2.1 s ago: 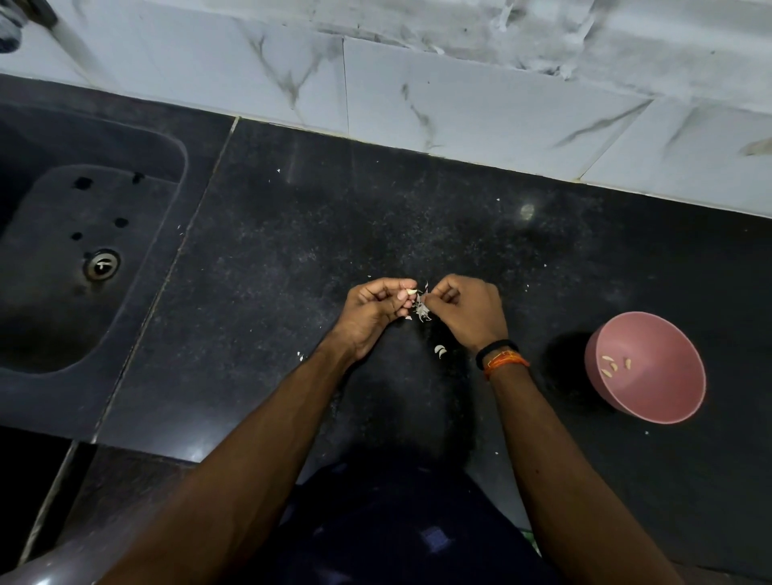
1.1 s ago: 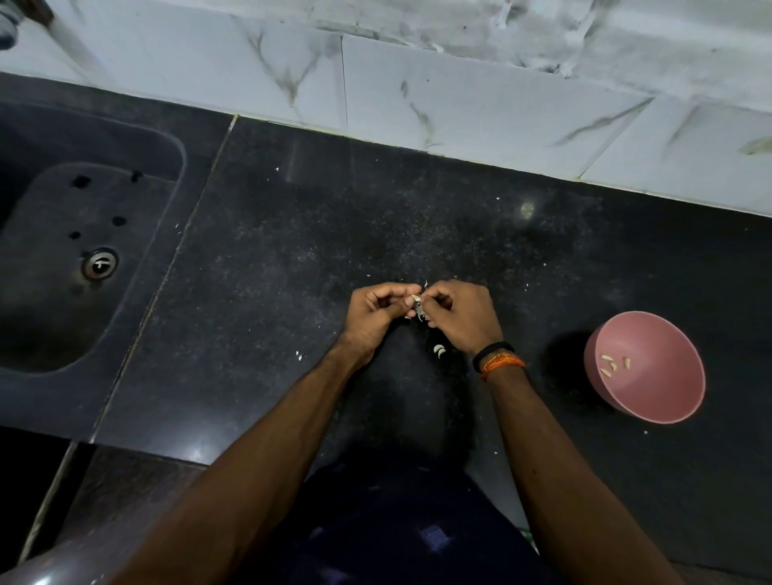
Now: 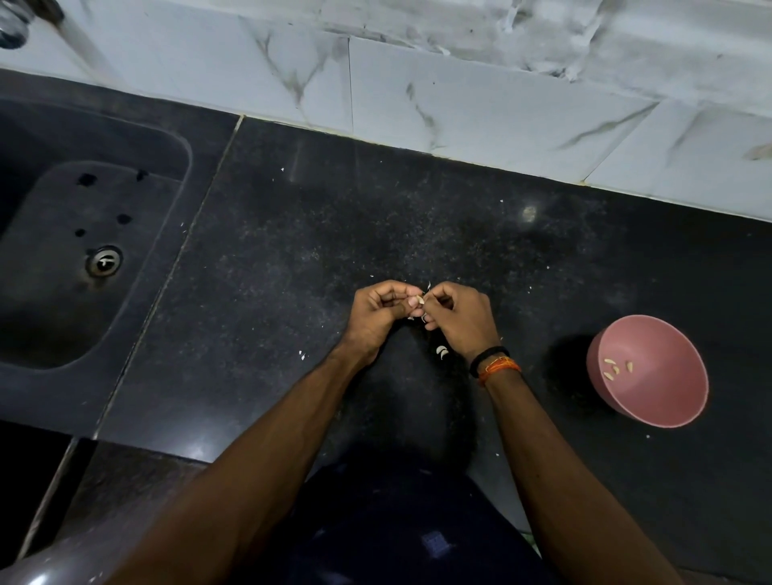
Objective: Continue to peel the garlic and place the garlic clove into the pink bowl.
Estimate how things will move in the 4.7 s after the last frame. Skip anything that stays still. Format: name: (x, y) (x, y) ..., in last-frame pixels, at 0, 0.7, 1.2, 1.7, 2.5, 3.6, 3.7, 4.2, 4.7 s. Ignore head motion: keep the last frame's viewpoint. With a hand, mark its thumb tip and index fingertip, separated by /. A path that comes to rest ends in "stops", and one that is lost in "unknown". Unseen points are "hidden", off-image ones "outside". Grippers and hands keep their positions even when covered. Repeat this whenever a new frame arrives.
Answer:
right hand: (425, 301)/(425, 308) (423, 296)/(420, 295) (419, 295)/(415, 294) (417, 294)/(414, 295) (418, 297)/(414, 299) (417, 297)/(416, 301) (419, 298)/(418, 302) (424, 301)/(421, 300) (430, 300)/(428, 300)

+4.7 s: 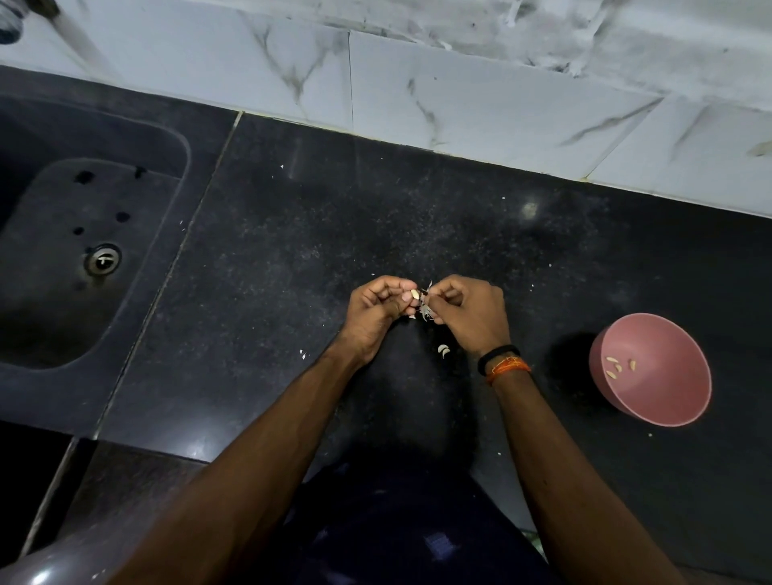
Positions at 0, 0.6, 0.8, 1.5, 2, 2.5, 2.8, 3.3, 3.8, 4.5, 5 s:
right hand: (432, 298)/(429, 298) (421, 295)/(418, 287) (419, 291)/(417, 288) (427, 295)/(423, 296) (424, 298)/(425, 297) (425, 299)/(429, 303) (426, 300)/(431, 307) (436, 301)/(431, 299) (434, 297)/(425, 289) (435, 291)/(427, 305) (435, 299)/(427, 293)

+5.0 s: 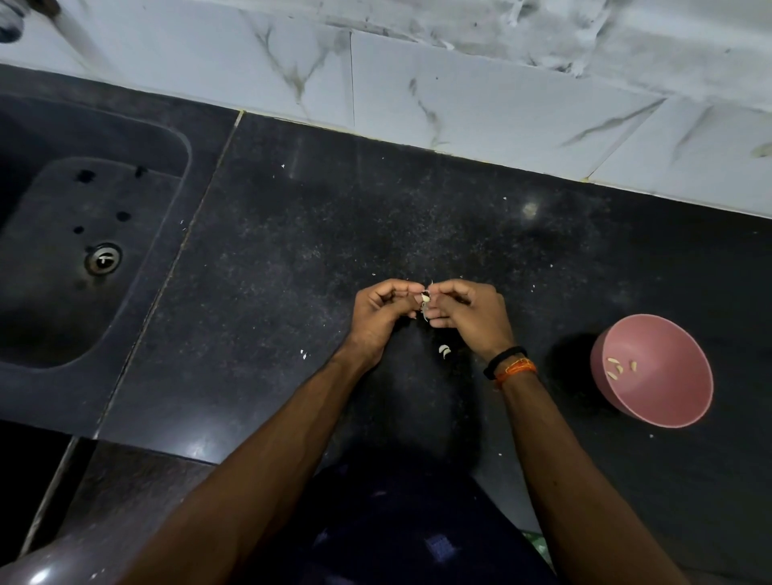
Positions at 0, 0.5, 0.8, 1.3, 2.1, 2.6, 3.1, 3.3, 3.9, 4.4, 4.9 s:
left hand: (419, 300)/(422, 292) (422, 309)/(426, 291) (427, 314)/(427, 290) (424, 308)/(426, 292) (417, 299)/(420, 294) stops

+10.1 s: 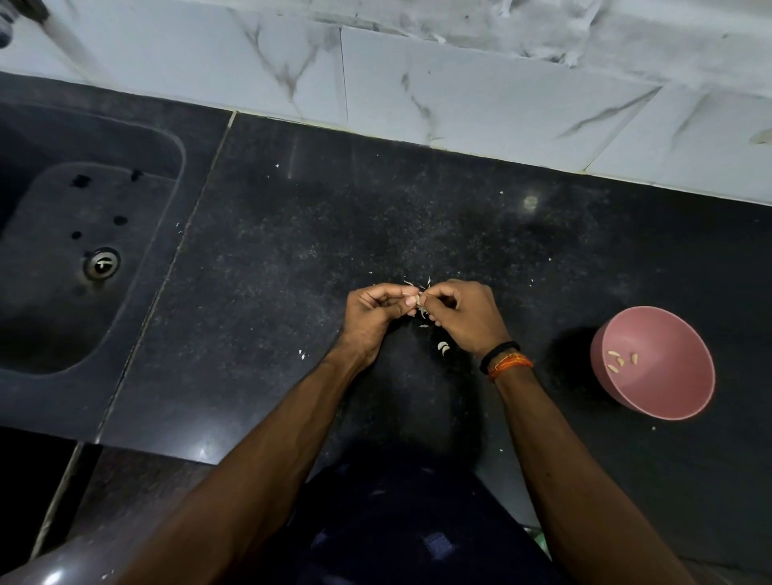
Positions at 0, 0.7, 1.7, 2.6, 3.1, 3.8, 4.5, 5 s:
right hand: (424, 299)/(419, 306) (424, 297)/(417, 302) (428, 302)/(421, 309) (427, 306)/(428, 307) (428, 305)/(427, 306) (431, 301)/(430, 304) (434, 301)/(432, 306) (444, 305)/(424, 298)

